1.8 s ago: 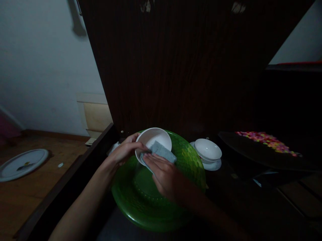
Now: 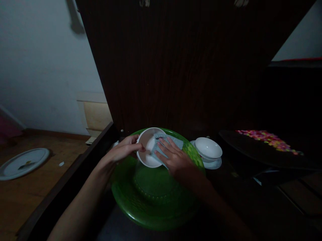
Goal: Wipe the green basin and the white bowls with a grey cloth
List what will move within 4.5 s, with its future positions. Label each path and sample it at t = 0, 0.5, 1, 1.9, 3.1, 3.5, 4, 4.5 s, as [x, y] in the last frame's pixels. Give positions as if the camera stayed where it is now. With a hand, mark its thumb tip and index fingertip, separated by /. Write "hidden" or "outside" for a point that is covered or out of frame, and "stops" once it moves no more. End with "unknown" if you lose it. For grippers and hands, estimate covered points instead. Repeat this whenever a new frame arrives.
grey cloth: [167, 150] [162, 154] [165, 149] [164, 152] [161, 153] [162, 151] [156, 162] [161, 155]
left hand: [145, 150]/[149, 143] [148, 148]/[149, 139] [145, 148]/[149, 143] [146, 140]/[147, 136] [148, 139]/[146, 137] [142, 145]/[145, 140] [147, 141]/[150, 141] [147, 143]/[146, 132]
right hand: [163, 159]/[154, 153] [154, 172]/[142, 156] [166, 160]/[154, 152] [162, 165]/[151, 152] [155, 170]/[146, 157] [161, 166]/[154, 150] [147, 176]/[143, 161] [161, 164]/[152, 157]

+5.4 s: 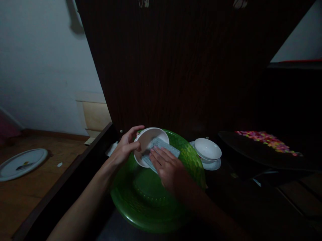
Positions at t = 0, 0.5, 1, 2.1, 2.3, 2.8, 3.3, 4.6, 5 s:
white bowl with red fish pattern: [151, 147] [150, 149] [150, 148] [151, 146] [152, 147] [151, 151] [155, 158] [159, 151] [157, 155]
grey cloth: [161, 154] [159, 156] [156, 162] [158, 157] [163, 156] [156, 164] [166, 163] [173, 136] [164, 145]
left hand: [140, 145]/[145, 128] [142, 141]/[141, 146] [141, 143]/[144, 139] [140, 142]/[145, 129] [140, 144]/[145, 127] [142, 142]/[144, 128] [146, 141]/[152, 144] [161, 155]/[159, 151] [161, 154]/[163, 150]
right hand: [156, 165]/[149, 155] [148, 172]/[148, 160] [149, 175]/[140, 164] [150, 169]/[142, 157] [159, 165]/[148, 160] [142, 177]/[139, 172] [158, 165]/[157, 171] [171, 138]/[163, 126] [159, 163]/[148, 140]

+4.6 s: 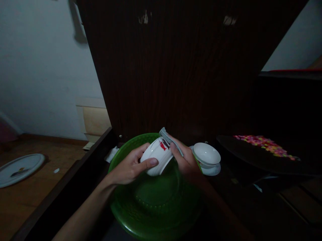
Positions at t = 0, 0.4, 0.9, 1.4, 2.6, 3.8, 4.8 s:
white bowl with red fish pattern: [157, 157] [156, 161] [158, 166] [158, 163] [155, 163] [164, 160] [160, 160]
grey cloth: [171, 141] [162, 151] [165, 154] [171, 150] [165, 151] [173, 143] [174, 146]
left hand: [160, 161]/[158, 157] [159, 159]/[162, 156] [164, 185]/[168, 159] [164, 170]/[170, 152] [161, 165]/[166, 150] [165, 188]/[172, 170] [160, 178]/[169, 156]
right hand: [169, 144]/[162, 132] [158, 169]/[147, 146] [163, 167]/[152, 149] [163, 159]/[167, 132] [162, 165]/[159, 138] [157, 178]/[166, 133] [165, 172]/[177, 127]

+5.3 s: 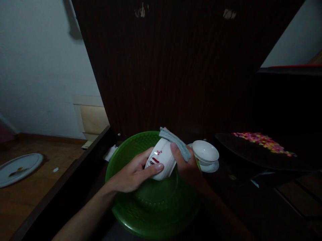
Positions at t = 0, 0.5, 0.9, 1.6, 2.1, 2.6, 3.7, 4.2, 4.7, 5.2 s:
white bowl with red fish pattern: [162, 159] [158, 165] [164, 163] [159, 166] [159, 170] [162, 159] [165, 164] [160, 162] [159, 168] [160, 159]
grey cloth: [176, 142] [166, 151] [173, 147] [172, 150] [167, 154] [175, 140] [176, 142] [176, 146] [167, 151] [173, 140]
left hand: [163, 166]/[170, 152] [162, 162]/[165, 160] [172, 198]/[173, 178] [165, 183]/[171, 155] [168, 181]/[171, 159] [167, 180]/[169, 151] [172, 196]/[172, 179] [167, 175]/[170, 150] [168, 170]/[168, 158] [167, 173]/[167, 161]
right hand: [172, 144]/[164, 133] [157, 171]/[149, 145] [174, 154]/[162, 134] [170, 158]/[159, 138] [167, 166]/[154, 144] [177, 139]/[166, 135] [178, 142]/[167, 136] [174, 147]/[163, 136] [165, 160]/[155, 141] [174, 146]/[167, 141]

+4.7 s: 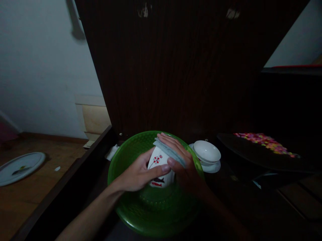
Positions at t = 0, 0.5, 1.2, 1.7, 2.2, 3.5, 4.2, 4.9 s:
white bowl with red fish pattern: [161, 167] [163, 159] [160, 169] [168, 163] [167, 161] [171, 160] [162, 168] [169, 165]
grey cloth: [170, 151] [175, 140] [170, 153] [176, 139] hidden [179, 138] [173, 153] [175, 145]
left hand: [170, 170]/[170, 158] [170, 173]/[169, 161] [168, 163]/[168, 162] [175, 197]/[171, 183] [171, 176]/[174, 161] [174, 190]/[167, 186] [169, 178]/[170, 170] [174, 205]/[176, 161]
right hand: [167, 160]/[158, 141] [176, 146]/[169, 141] [171, 161]/[155, 143] [179, 143]/[168, 135] unknown

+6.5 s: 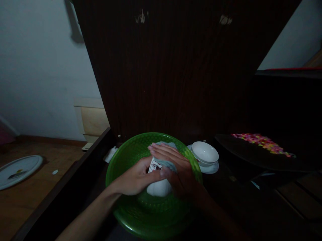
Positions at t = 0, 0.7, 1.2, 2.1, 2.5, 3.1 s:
white bowl with red fish pattern: [159, 175] [163, 162] [163, 161] [166, 170] [165, 168] [159, 175]
grey cloth: [166, 157] [174, 144] [174, 145] [174, 146] [174, 146] [170, 153]
left hand: [169, 178]/[169, 172] [166, 180]/[164, 174] [164, 165]/[162, 172] [175, 221]/[177, 171] [171, 192]/[164, 187] [168, 183]/[164, 181]
right hand: [164, 170]/[148, 153] [179, 139]/[168, 141] unknown

